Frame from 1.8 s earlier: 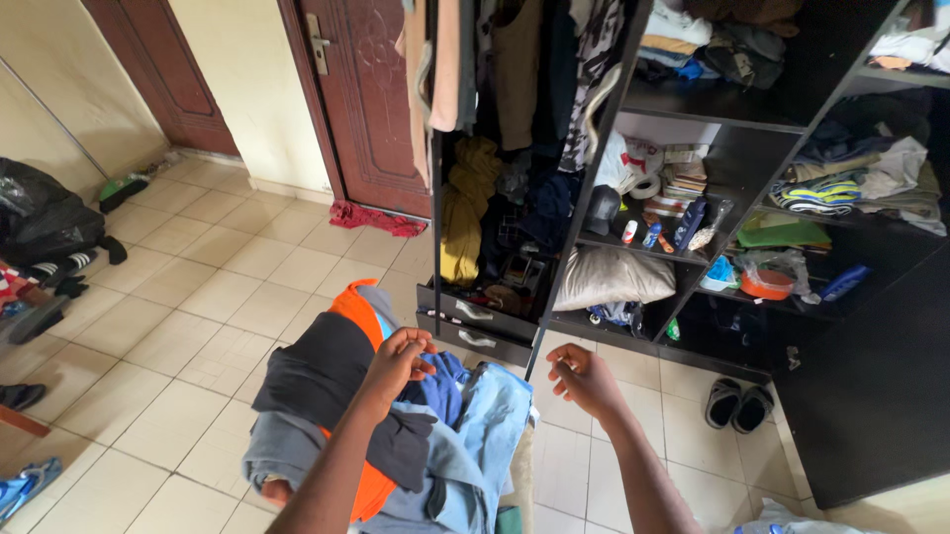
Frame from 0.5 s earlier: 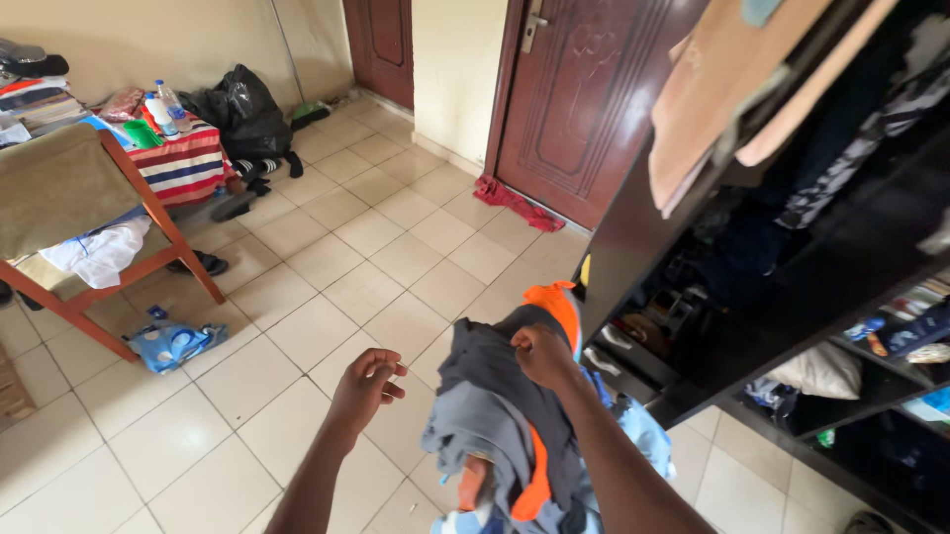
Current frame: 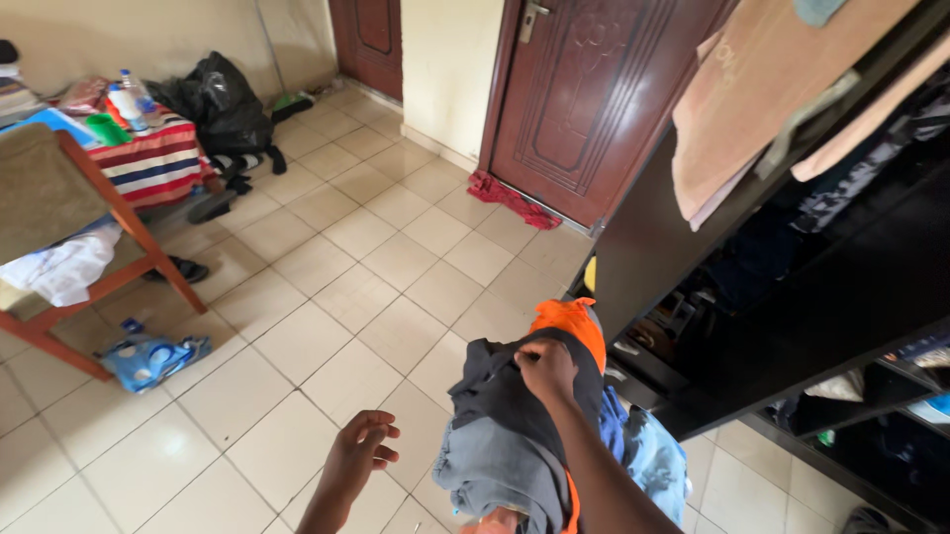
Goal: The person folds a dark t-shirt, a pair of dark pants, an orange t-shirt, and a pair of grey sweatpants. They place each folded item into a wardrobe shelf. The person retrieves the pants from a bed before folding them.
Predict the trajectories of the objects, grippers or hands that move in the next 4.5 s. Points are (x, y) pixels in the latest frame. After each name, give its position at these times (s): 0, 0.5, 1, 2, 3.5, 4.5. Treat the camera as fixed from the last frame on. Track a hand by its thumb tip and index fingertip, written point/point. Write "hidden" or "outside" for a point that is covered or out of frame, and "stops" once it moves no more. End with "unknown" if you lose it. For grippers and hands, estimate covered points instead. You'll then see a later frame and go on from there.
black t-shirt with green print: (520, 389) (598, 418) outside outside outside outside
left hand: (381, 430)/(392, 424) (538, 399)/(498, 322) (893, 417)/(864, 403) outside outside outside
right hand: (518, 356)/(520, 354) (760, 384)/(747, 372) outside outside outside outside

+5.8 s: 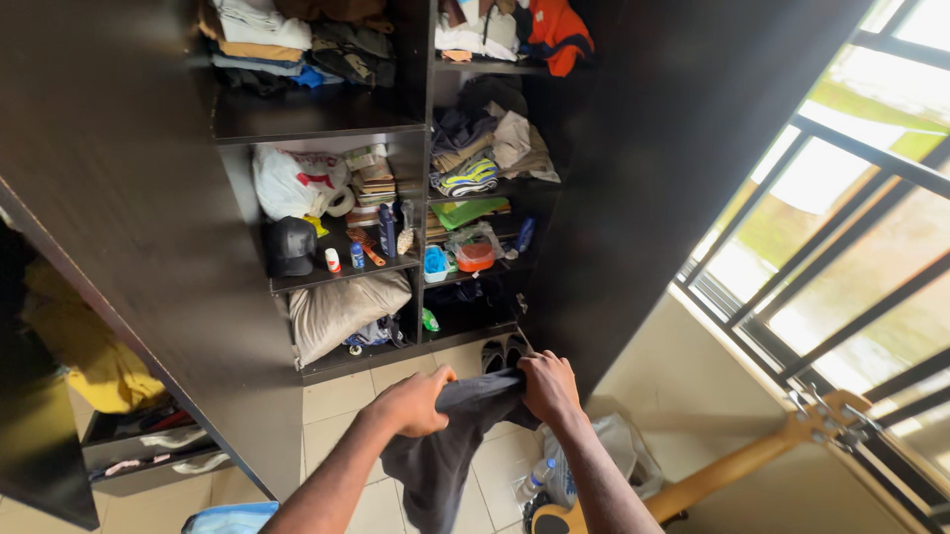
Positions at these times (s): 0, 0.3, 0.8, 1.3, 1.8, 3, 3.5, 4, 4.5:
black t-shirt with green print: (450, 435) (445, 433) (465, 416) (471, 424) (480, 406) (465, 384) (434, 374) (425, 450) (431, 417)
left hand: (438, 418)/(446, 380) (406, 399)/(415, 381) (407, 361)/(408, 357) (408, 398)/(416, 364) (443, 375)/(440, 366) (464, 285)/(477, 296) (413, 389)/(409, 358) (414, 377)/(424, 377) (419, 401)/(420, 360)
right hand: (532, 388)/(518, 368) (539, 400)/(532, 380) (571, 372)/(565, 364) (544, 384)/(555, 368) (582, 373)/(576, 363) (472, 339)/(471, 310) (478, 307)/(468, 305) (468, 385)/(473, 358) (477, 371)/(509, 347)

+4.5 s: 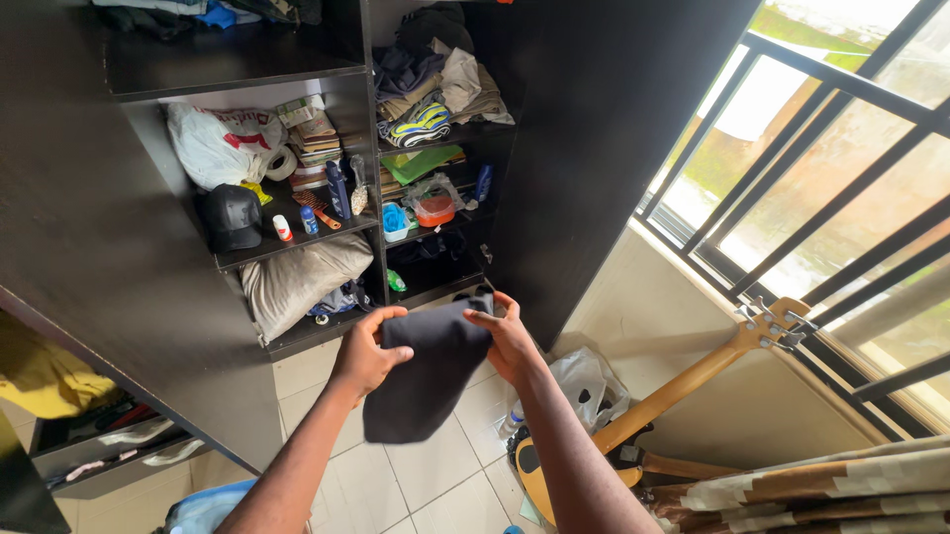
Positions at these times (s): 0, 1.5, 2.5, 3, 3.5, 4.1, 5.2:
black t-shirt with green print: (425, 368) (447, 350) (466, 352) (452, 368) (414, 371) (455, 396) (421, 351)
left hand: (411, 354)/(407, 315) (428, 307)/(411, 294) (411, 301)/(423, 322) (416, 327)/(399, 313) (409, 328)/(393, 330) (397, 319)/(394, 321) (370, 329)/(389, 329)
right hand: (465, 318)/(493, 293) (483, 313)/(476, 313) (501, 327)/(481, 321) (512, 337)/(491, 344) (436, 391)/(442, 326) (478, 359)/(480, 352) (464, 350)/(466, 339)

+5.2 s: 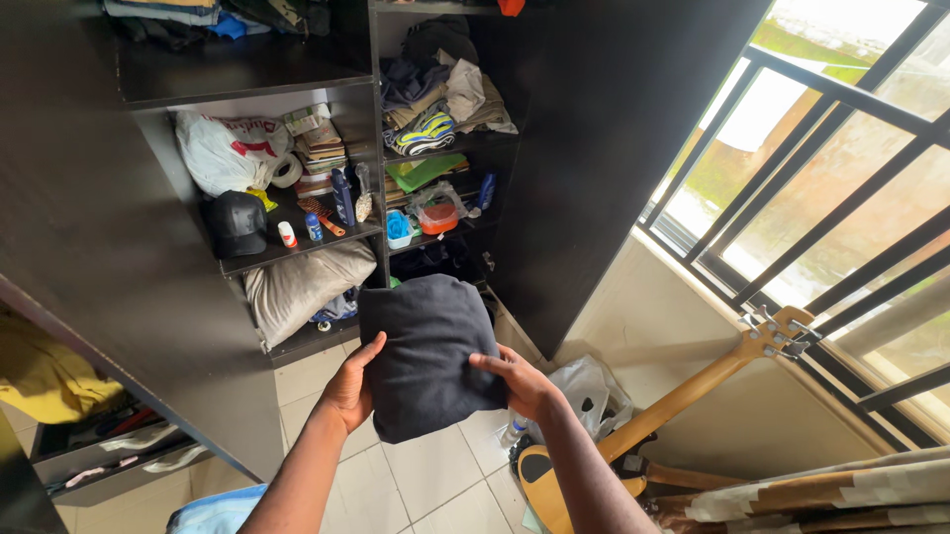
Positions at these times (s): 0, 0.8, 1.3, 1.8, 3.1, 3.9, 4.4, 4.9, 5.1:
black t-shirt with green print: (430, 356) (455, 346) (496, 257) (465, 249) (451, 83) (423, 49) (423, 49) hidden hidden
left hand: (381, 334)/(397, 334) (407, 341)/(423, 354) (457, 289)/(446, 272) (425, 249)/(434, 245) (378, 128)/(376, 146) (377, 175)/(375, 189) (352, 190)/(349, 201) (220, 495)/(218, 487) outside
right hand: (473, 355)/(473, 345) (483, 337)/(471, 341) (534, 258)/(506, 260) (502, 254)/(478, 261) (463, 118)/(454, 124) (428, 124)/(438, 129) (391, 152)/(387, 158) (240, 390)/(245, 399) outside

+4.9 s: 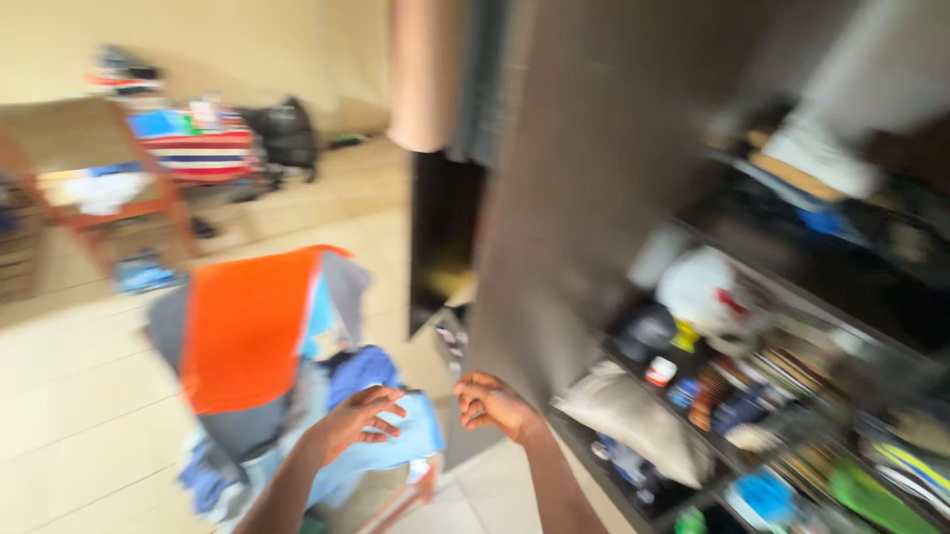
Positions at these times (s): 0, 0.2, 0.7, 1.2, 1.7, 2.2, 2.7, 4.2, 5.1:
left hand: (392, 399)/(401, 396) (209, 452)/(231, 451) outside outside outside outside outside outside outside
right hand: (460, 384)/(457, 390) (304, 407)/(308, 414) outside outside outside outside outside outside outside

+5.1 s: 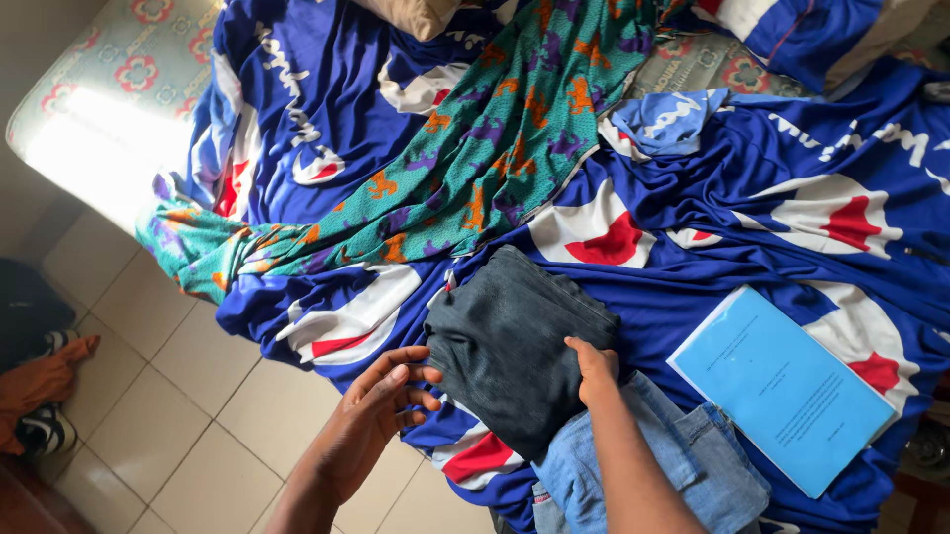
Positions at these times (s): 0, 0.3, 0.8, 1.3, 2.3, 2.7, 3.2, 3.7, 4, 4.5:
dark folded pants: (517, 344) (520, 338) (438, 340) outside outside hidden hidden hidden hidden hidden
left hand: (405, 366)/(430, 355) (382, 409)/(407, 391) (270, 524)/(293, 484) outside outside unknown
right hand: (566, 338)/(572, 342) (538, 335)/(554, 318) (433, 356)/(426, 324) outside unknown

